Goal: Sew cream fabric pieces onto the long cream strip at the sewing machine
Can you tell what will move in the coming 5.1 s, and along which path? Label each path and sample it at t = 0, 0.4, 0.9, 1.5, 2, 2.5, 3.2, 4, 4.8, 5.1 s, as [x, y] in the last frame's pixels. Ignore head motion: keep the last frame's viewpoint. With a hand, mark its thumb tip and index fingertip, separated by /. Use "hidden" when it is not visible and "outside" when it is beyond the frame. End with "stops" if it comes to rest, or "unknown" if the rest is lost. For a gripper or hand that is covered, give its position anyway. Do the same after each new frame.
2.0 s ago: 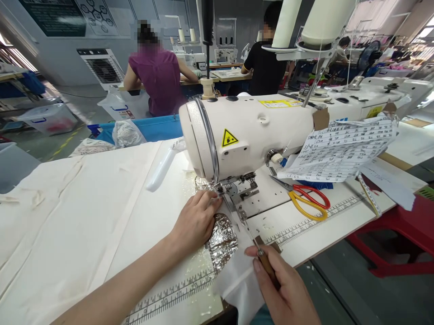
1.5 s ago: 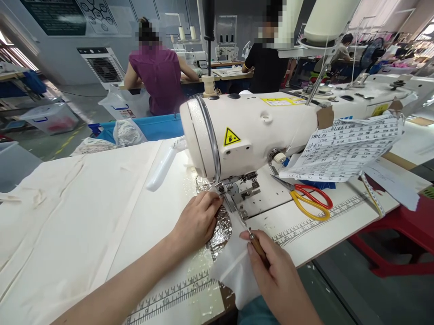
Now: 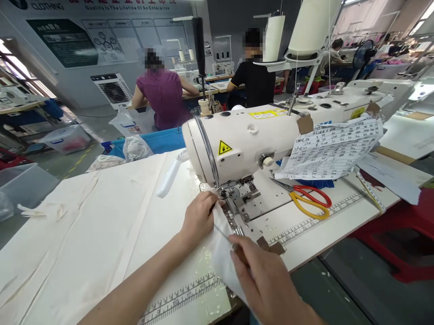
wooden-handled awl: [235, 247] [240, 222] [239, 220] [237, 218] [236, 216] [235, 216] [234, 216] [234, 214] [256, 257] [267, 279]
sheer cream fabric piece: [224, 248] [224, 231] [224, 228] [223, 227] [223, 228] [222, 227] [222, 227] [226, 230] [243, 264] [243, 267]
left hand: [220, 200]/[221, 205] [217, 201]/[221, 205] [218, 200]/[222, 205] [219, 201]/[221, 205] [221, 201]/[221, 205] [220, 200]/[220, 205] [221, 200]/[221, 201] [220, 204]/[228, 204] [224, 221]/[233, 209] [223, 222]/[231, 209]
right hand: [236, 252]/[226, 240] [245, 226]/[237, 217] stops

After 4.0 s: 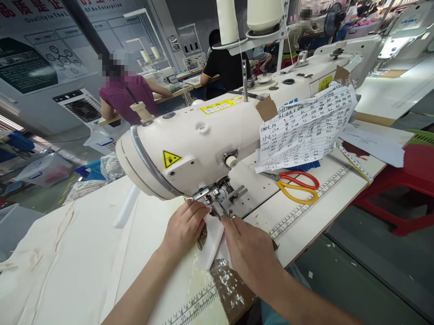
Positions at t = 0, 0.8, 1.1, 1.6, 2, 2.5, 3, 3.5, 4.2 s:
wooden-handled awl: [221, 219] [248, 262] [261, 284] [253, 268] [244, 256] [237, 255] [229, 240] [232, 250] [264, 245]
sheer cream fabric piece: [213, 239] [236, 273] [236, 277] [236, 272] [234, 264] [230, 258] [223, 249] [221, 249] [195, 212]
long cream strip: hidden hidden hidden hidden hidden hidden hidden [224, 233] [246, 256]
left hand: [202, 212]/[212, 211] [210, 230]/[219, 214] [209, 232]/[217, 215] [211, 232]/[216, 210] [214, 236]/[217, 212] [217, 242]/[220, 218] [209, 229]/[212, 211] [215, 234]/[216, 216] [218, 238]/[220, 217]

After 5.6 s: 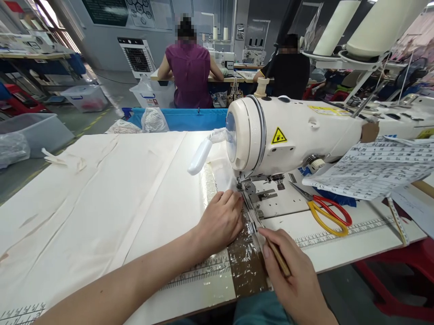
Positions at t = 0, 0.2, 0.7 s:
wooden-handled awl: [274, 249] [254, 238] [245, 220]
right hand: [266, 246]/[255, 232] [250, 234]/[242, 223] [248, 228]/[240, 217]

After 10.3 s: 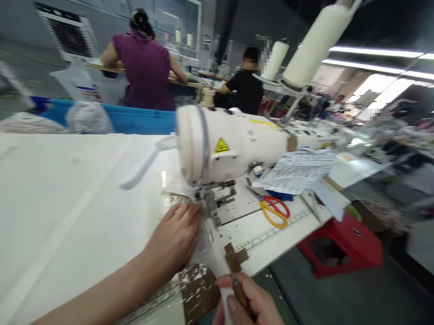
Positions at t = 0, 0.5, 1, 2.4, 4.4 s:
sheer cream fabric piece: [212, 253] [205, 245] [198, 239] [206, 252] [230, 288]

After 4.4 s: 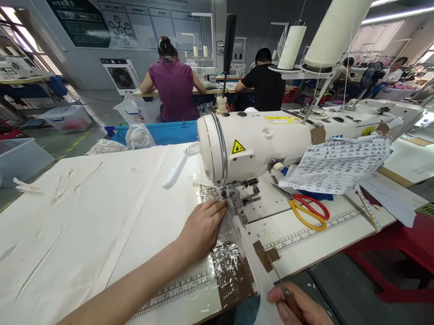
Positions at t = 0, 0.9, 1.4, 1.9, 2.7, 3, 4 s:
wooden-handled awl: hidden hidden [263, 256] [253, 241] [242, 240] [208, 267] [237, 220]
sheer cream fabric piece: [260, 284] [247, 284] [243, 276] [238, 263] [228, 255] [213, 265] [224, 228]
left hand: [216, 217]/[228, 208] [215, 211]/[228, 206] [215, 211]/[228, 207] [215, 213]/[228, 206] [217, 215]/[225, 204] [222, 205]/[221, 212] [219, 198]/[223, 204]

